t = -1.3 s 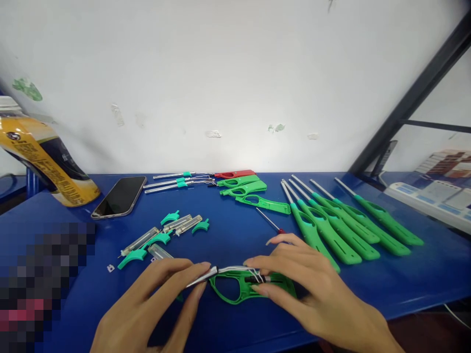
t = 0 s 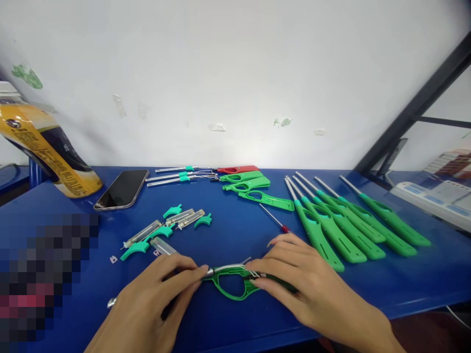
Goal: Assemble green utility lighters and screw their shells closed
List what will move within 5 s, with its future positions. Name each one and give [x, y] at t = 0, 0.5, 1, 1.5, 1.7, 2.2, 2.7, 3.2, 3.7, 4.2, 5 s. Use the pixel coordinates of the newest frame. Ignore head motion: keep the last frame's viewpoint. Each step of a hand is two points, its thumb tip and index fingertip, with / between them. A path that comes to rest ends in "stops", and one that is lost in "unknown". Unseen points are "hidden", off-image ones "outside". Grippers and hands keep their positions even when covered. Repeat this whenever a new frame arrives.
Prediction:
metal nozzle tube with teal collar and wires: [191, 278] [192, 279] [188, 278] [186, 275] [186, 275] [185, 277] [186, 279] [181, 275] stops
teal plastic trigger: [135, 249] [135, 249] [135, 249] [135, 249] [135, 249] [135, 249] [135, 249] [162, 257] [188, 265] [215, 273] [234, 279]
left hand: [199, 277]/[209, 273] [200, 278]/[209, 269] [195, 271]/[215, 269] [178, 277]/[219, 270] [184, 276]/[220, 267] [187, 278]/[220, 272] [188, 279]/[220, 271] [144, 249]/[162, 237] unknown
right hand: [255, 280]/[244, 272] [254, 282]/[244, 276] [255, 283]/[244, 276] [255, 283]/[242, 275] [256, 285]/[245, 276] [256, 284]/[248, 274] [260, 279]/[258, 279] [261, 279]/[257, 280] [259, 278]/[256, 280] [261, 276]/[259, 277] [260, 274]/[260, 275]

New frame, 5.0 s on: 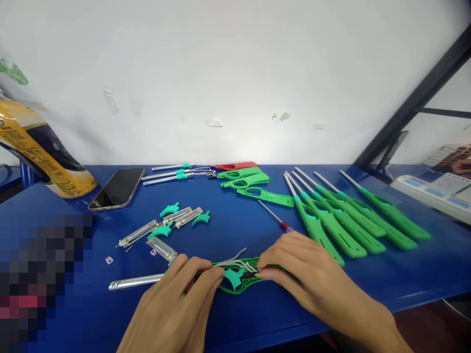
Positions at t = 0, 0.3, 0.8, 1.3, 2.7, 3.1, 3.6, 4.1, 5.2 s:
left hand: [208, 280]/[223, 276] [207, 280]/[225, 275] [206, 282]/[226, 272] [195, 279]/[227, 264] [226, 292]/[231, 272] [224, 296]/[234, 277] [220, 298]/[234, 281] [223, 299]/[234, 282] [224, 301]/[236, 283]
right hand: [259, 272]/[259, 273] [258, 281]/[259, 280] [259, 282]/[258, 283] [259, 282]/[253, 279] [257, 291]/[256, 288] [256, 285]/[256, 284] [253, 281]/[259, 285] [250, 281]/[257, 290] [252, 283]/[258, 290]

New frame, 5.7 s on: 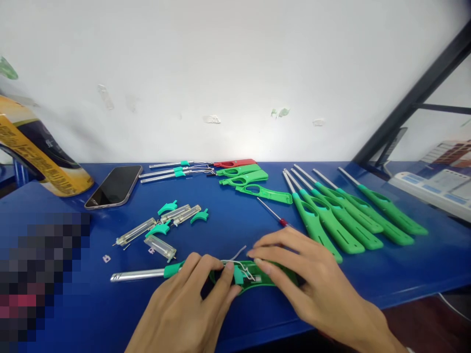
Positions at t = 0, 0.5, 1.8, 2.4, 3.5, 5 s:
metal nozzle tube with teal collar and wires: [177, 270] [179, 272] [180, 271] [180, 272] [185, 281] [185, 280]
left hand: [220, 295]/[234, 277] [221, 297]/[235, 285] [198, 271]/[207, 260] [198, 267]/[216, 267] [184, 286]/[215, 281] [185, 277]/[217, 280]
right hand: [262, 264]/[247, 262] [257, 268]/[240, 264] [260, 268]/[239, 267] [261, 270]/[237, 266] [260, 269]/[239, 270] [266, 258]/[245, 252]

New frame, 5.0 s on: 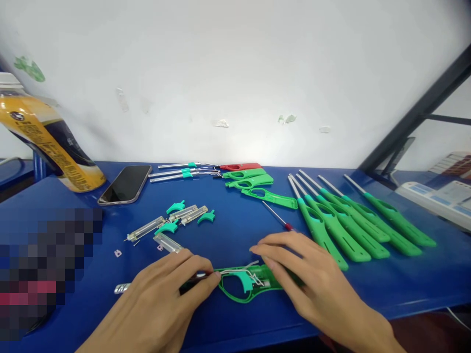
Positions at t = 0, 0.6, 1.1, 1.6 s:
left hand: [195, 274]/[225, 279] [152, 254]/[168, 251] [151, 248]/[164, 252] [157, 249]/[169, 253]
right hand: [272, 261]/[252, 254] [229, 220]/[209, 221] [201, 225]/[192, 216] [197, 227]/[189, 217]

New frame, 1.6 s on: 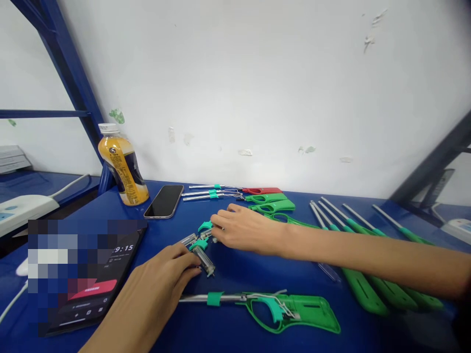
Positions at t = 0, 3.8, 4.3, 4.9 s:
green lighter shell half: [291, 312] [291, 312] [291, 312] [303, 307]
clear fuel tank: [220, 234] [315, 342] [309, 342] [328, 286]
right hand: [224, 246]/[217, 235] [314, 337]/[297, 332] [311, 336]/[290, 338] [321, 281]/[311, 288]

